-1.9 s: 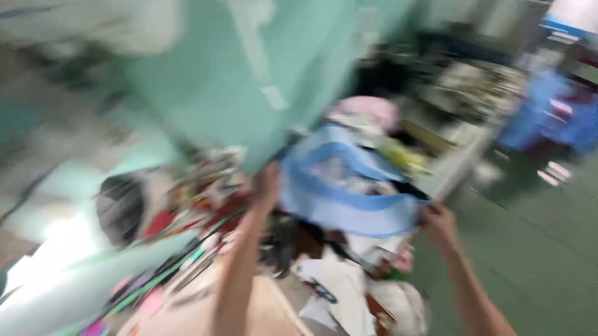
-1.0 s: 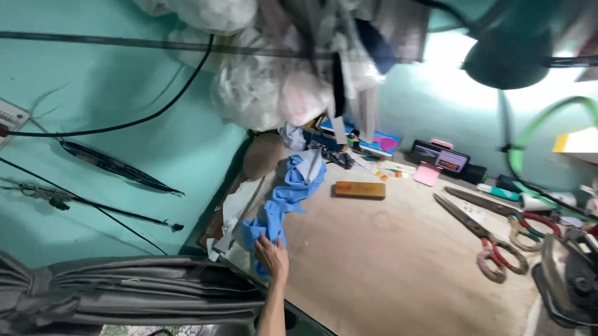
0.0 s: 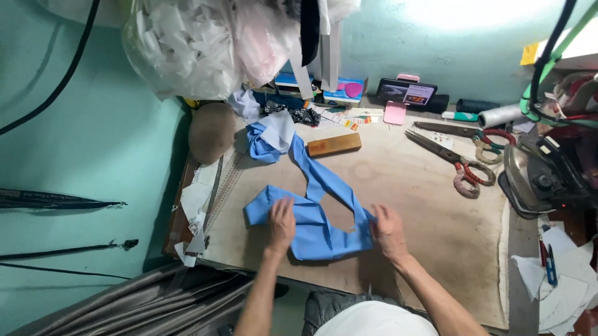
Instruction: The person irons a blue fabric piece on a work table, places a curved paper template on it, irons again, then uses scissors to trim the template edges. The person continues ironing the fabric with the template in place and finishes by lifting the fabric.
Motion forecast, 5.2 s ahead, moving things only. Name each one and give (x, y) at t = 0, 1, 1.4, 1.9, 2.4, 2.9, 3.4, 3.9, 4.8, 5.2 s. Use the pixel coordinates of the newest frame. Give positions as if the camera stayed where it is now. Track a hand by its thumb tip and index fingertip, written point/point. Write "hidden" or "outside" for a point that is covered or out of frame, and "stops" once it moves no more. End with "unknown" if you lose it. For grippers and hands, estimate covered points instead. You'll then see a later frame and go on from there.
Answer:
blue fabric piece with long trailing strip: (318, 229) (310, 260) (325, 225) (316, 227) (344, 222) (400, 237) (425, 239) (444, 240) (427, 209) (368, 205)
white curved paper template: (278, 130) (278, 130) (278, 130) (278, 130) (278, 130) (278, 130) (295, 151) (330, 98) (363, 118) (363, 118)
left hand: (291, 213)/(294, 199) (211, 263)/(197, 252) (247, 232)/(248, 225) (244, 236)/(252, 233) (290, 233)/(288, 238) (360, 207)/(365, 197) (314, 173)/(295, 154) (326, 115)/(321, 122) (309, 177)/(309, 167) (253, 211)/(251, 196)
right hand: (371, 222)/(373, 204) (407, 217)/(408, 226) (377, 235)/(374, 222) (345, 244)/(344, 247) (321, 283)/(317, 248) (435, 274)/(429, 257) unknown

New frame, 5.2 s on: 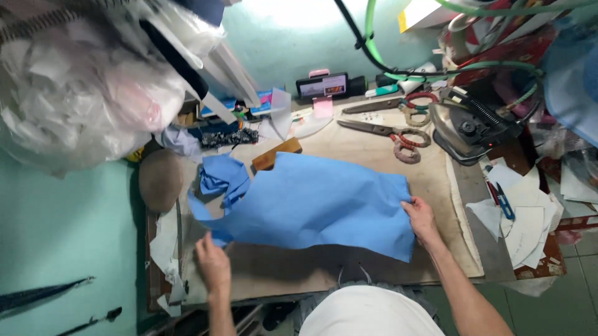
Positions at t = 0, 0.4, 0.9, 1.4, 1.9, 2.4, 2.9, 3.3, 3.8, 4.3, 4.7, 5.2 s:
blue fabric piece with long trailing strip: (318, 205) (328, 212) (329, 218) (333, 226) (342, 222) (333, 212) (335, 214) (329, 217) stops
steam iron with black handle: (472, 126) (472, 126) (472, 126) (472, 126) (472, 126) (472, 126) (472, 126) (472, 126) (470, 127) (475, 157) (340, 218) (315, 208)
left hand: (216, 246)/(209, 232) (251, 245)/(238, 238) (237, 251)/(238, 252) (262, 234)/(259, 224) (292, 198)/(291, 191) (259, 247)/(260, 234) (245, 249)/(239, 250) (254, 244)/(243, 236) (297, 242)/(288, 232) (260, 251)/(245, 241) (275, 245)/(269, 236) (269, 253)/(261, 245)
right hand: (402, 201)/(403, 201) (406, 231)/(417, 232) (399, 247)/(404, 252) (406, 198)/(413, 196) (402, 177)/(406, 175) (412, 200)/(419, 188) (432, 225)/(439, 215) (419, 230)/(422, 214) (474, 121)/(496, 111) (463, 151)/(475, 147) (315, 217)/(324, 208) (292, 203)/(302, 198)

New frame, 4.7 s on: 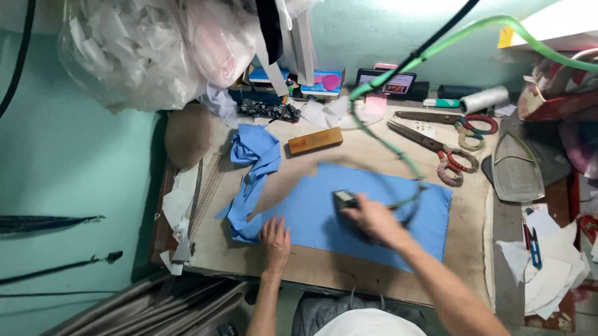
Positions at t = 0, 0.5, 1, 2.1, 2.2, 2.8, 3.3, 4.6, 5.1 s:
blue fabric piece with long trailing strip: (327, 213) (327, 213) (327, 213) (327, 213) (356, 216) (342, 207) (362, 216) stops
steam iron with black handle: (366, 219) (338, 202) (437, 220) (301, 227) (302, 221) (373, 245) (428, 255) (530, 167) (530, 167)
left hand: (288, 227)/(284, 217) (282, 234)/(275, 225) (280, 231)/(275, 223) (234, 237)/(225, 231) (239, 240)/(237, 234) (266, 239)/(259, 234) (265, 237)/(258, 233) (377, 274)/(380, 263) (327, 122)/(322, 113)
right hand: (344, 213)/(353, 205) (317, 191)/(330, 188) (436, 199)/(442, 209) (284, 236)/(286, 226) (286, 227)/(289, 218) (366, 249)/(368, 247) (423, 265)/(425, 249) (420, 213)/(424, 197) unknown

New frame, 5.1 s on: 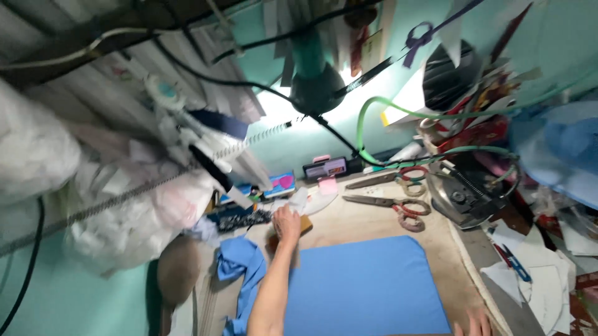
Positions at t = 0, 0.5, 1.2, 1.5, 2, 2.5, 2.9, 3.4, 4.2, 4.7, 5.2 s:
white curved paper template: (301, 202) (309, 200) (320, 307) outside (351, 291) (349, 291) (351, 274) (350, 279) (354, 283) stops
left hand: (296, 211)/(289, 205) (295, 202)/(295, 199) (281, 315)/(264, 304) outside (310, 316)/(304, 323) (304, 314)/(297, 318) (294, 294)/(291, 301) (294, 308)/(289, 311) (293, 316)/(288, 317) (286, 316)/(283, 322) (287, 322)/(282, 326)

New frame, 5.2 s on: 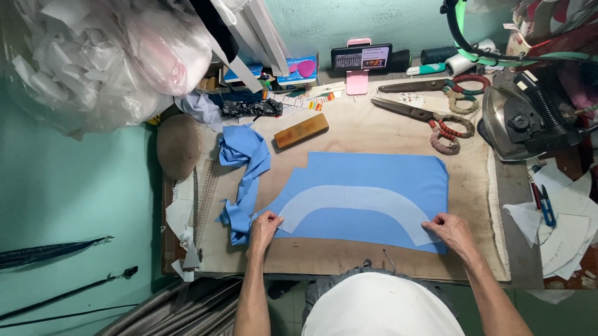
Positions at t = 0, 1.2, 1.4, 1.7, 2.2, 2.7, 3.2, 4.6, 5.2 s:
left hand: (282, 218)/(277, 221) (324, 221)/(323, 210) (351, 229)/(350, 214) (347, 221)/(341, 203) (334, 220)/(320, 200) (290, 211)/(284, 202) (278, 217)/(280, 205) (353, 207)/(352, 200) (360, 206)/(356, 196)
right hand: (424, 224)/(434, 231) (426, 228)/(434, 226) (426, 229)/(435, 227) (431, 232)/(438, 234) (431, 232)/(440, 235) (432, 228)/(442, 235) (432, 228)/(438, 234) (419, 232)/(420, 228) (395, 212)/(387, 199)

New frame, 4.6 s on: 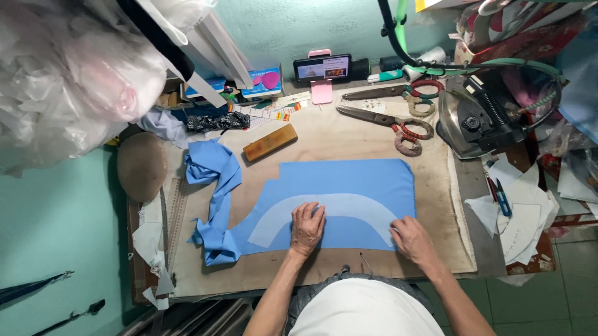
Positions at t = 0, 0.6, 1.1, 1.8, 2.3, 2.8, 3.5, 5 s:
left hand: (325, 214)/(324, 207) (332, 212)/(328, 202) (332, 213)/(328, 203) (332, 213)/(329, 203) (332, 213)/(329, 203) (333, 214)/(329, 204) (313, 266)/(306, 254) (302, 299)/(291, 289)
right hand: (390, 231)/(392, 228) (366, 215)/(358, 203) (408, 236)/(405, 231) (420, 237)/(418, 236) (411, 238)/(409, 236) (422, 243)/(420, 242) (483, 119)/(491, 111) unknown

